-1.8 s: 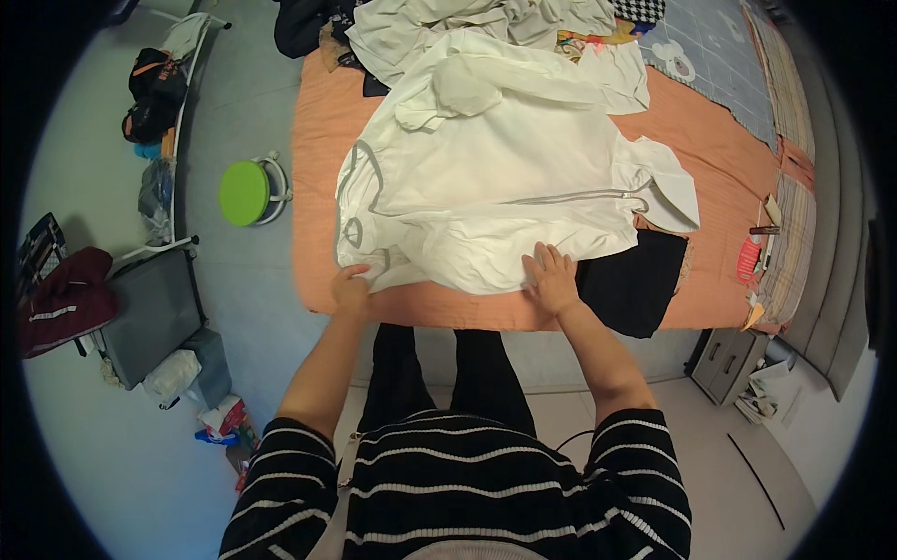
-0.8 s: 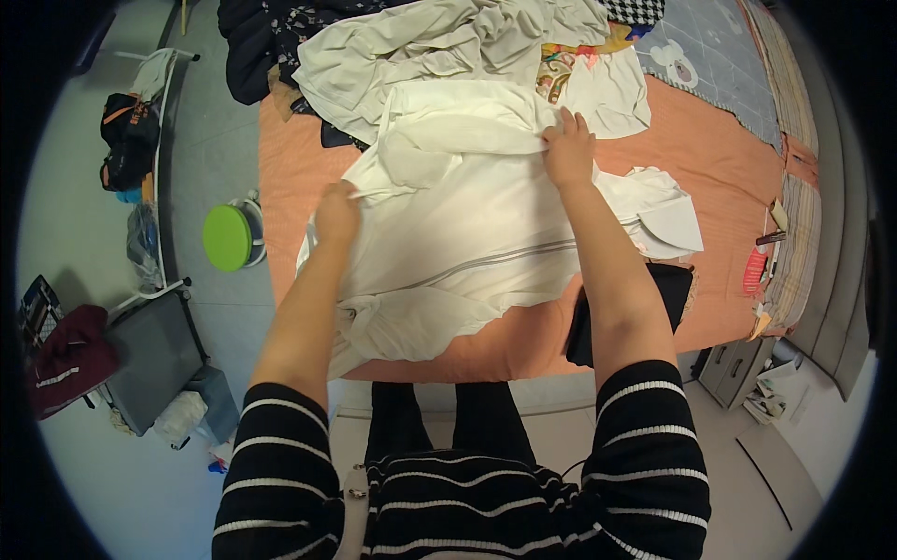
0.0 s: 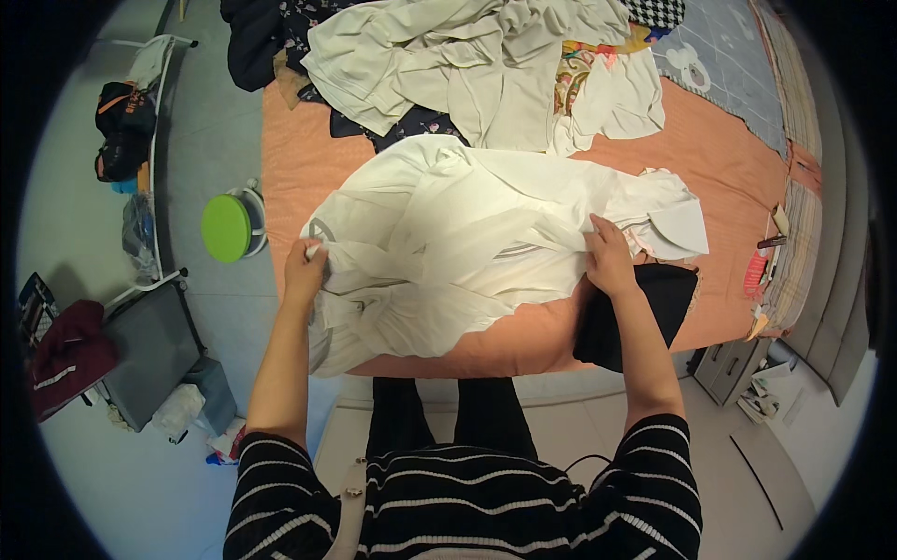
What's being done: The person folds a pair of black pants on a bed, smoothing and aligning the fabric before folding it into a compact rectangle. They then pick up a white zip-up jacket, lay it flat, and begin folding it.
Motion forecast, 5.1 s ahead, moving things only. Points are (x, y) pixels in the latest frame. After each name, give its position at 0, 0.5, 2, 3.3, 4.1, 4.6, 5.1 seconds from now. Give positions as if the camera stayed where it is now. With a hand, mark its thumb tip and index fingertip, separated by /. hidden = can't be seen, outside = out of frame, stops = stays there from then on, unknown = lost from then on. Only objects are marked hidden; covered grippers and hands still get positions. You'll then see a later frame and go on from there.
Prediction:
white hooded zip-up jacket: (460, 249) (463, 246) (441, 272) (447, 247) (468, 223) (451, 219) (475, 221)
left hand: (328, 250)/(321, 238) (319, 213)/(317, 203) (456, 272)/(443, 252) (179, 136)/(183, 122) (313, 233)/(302, 218) (256, 228)/(244, 221) (432, 267)/(435, 231)
right hand: (595, 251)/(588, 234) (574, 212)/(568, 192) (520, 274)/(531, 284) (577, 80)/(572, 67) (470, 315)/(474, 282) (577, 258)/(582, 248) (598, 249)/(599, 244)

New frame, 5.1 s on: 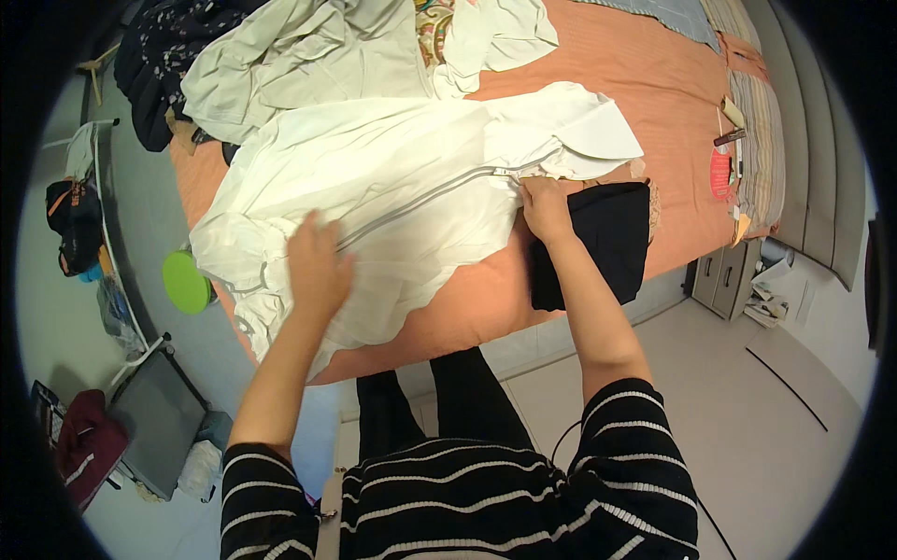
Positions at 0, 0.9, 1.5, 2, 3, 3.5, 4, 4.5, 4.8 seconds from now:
white hooded zip-up jacket: (376, 199) (395, 169) (395, 171) (396, 171) (387, 176) (391, 175) (392, 174) (363, 209) (350, 215)
left hand: (346, 257)/(334, 221) (422, 240)/(421, 197) stops
right hand: (522, 187)/(522, 182) (540, 170)/(539, 163) (572, 96)/(575, 56) (531, 157)/(543, 153) (576, 141)/(581, 136) (534, 151)/(540, 136) (505, 192)/(516, 160) (423, 252)/(423, 243) (318, 268)/(327, 269)

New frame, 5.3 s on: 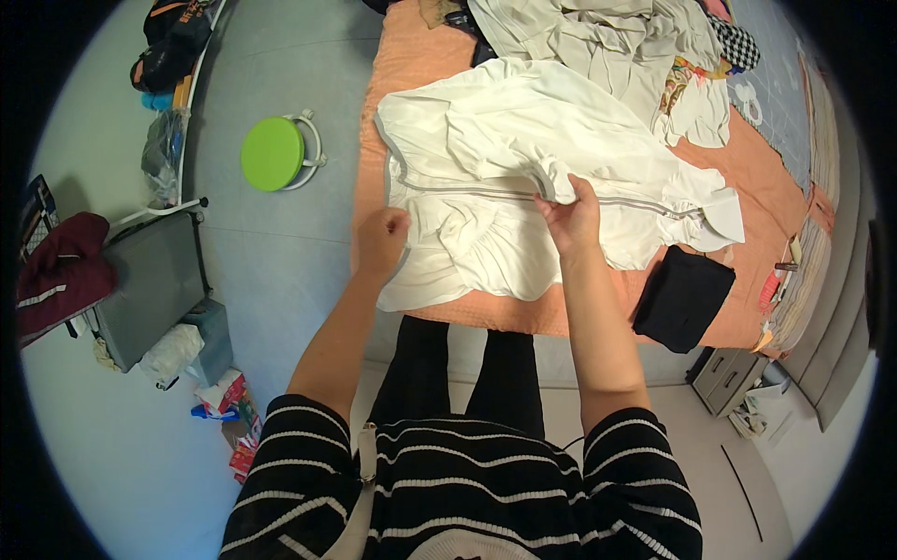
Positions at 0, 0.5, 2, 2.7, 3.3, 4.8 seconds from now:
white hooded zip-up jacket: (530, 175) (529, 176) (567, 176) (536, 182) (530, 183) (544, 182)
left hand: (406, 223)/(403, 216) (417, 210)/(410, 203) (435, 133)/(487, 161) (382, 149)/(382, 154) (374, 171)/(373, 176) (373, 216)/(375, 222)
right hand: (571, 176)/(558, 170) (555, 201)/(543, 200) (466, 263)/(449, 257) (602, 233)/(596, 229) (530, 284)/(528, 281) (615, 250)/(625, 256)

